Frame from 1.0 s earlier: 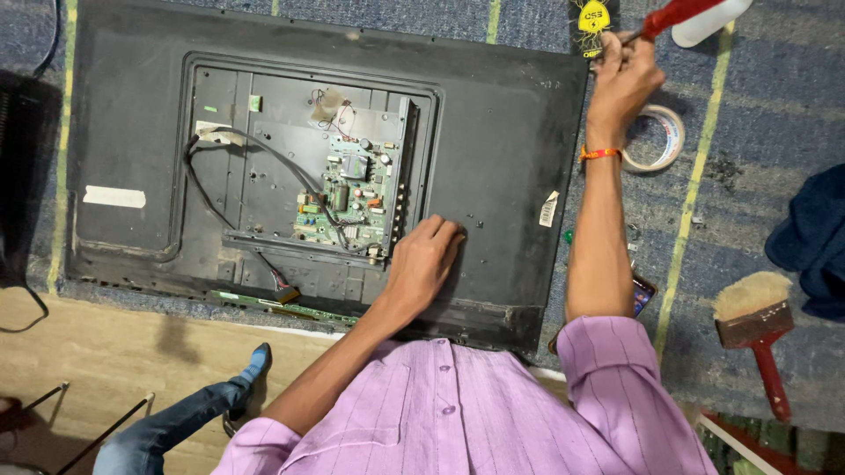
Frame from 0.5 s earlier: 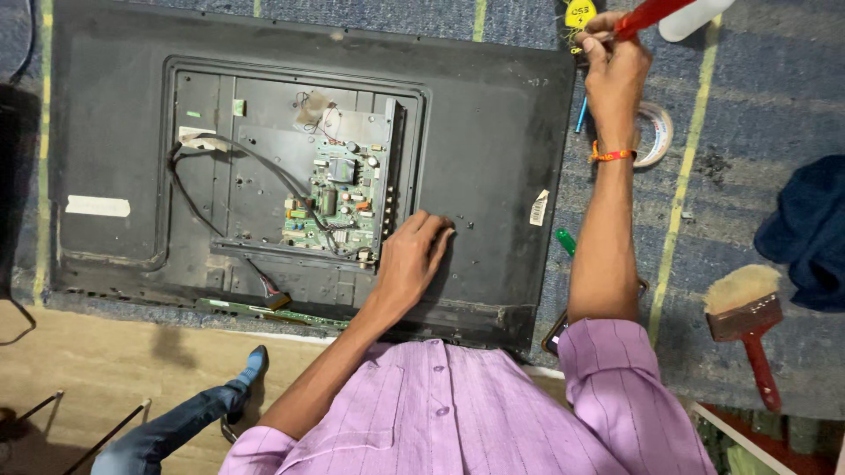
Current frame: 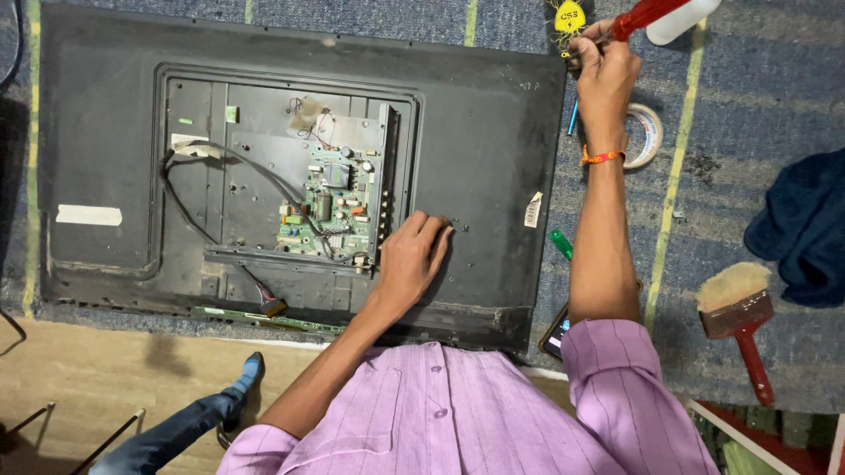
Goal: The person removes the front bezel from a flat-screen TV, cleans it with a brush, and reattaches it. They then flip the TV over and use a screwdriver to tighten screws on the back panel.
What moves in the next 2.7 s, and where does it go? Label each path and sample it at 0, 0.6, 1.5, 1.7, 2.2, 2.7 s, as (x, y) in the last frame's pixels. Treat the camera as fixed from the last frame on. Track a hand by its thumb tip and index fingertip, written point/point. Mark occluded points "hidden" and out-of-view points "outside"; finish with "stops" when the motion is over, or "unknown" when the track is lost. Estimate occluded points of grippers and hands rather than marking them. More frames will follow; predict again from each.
red-handled screwdriver: (634, 18) (606, 18) (623, 39) (670, 55) (588, 215) (562, 216)
left hand: (449, 230)/(444, 224) (449, 231)/(444, 223) (452, 225)/(456, 214) (454, 219)/(450, 211) (441, 199)/(451, 199) (445, 195)/(457, 206)
right hand: (583, 33)/(584, 33) (575, 31)/(580, 29) (579, 33)/(580, 37) (591, 54)/(594, 54) (508, 203)/(509, 194) (484, 206)/(482, 199)

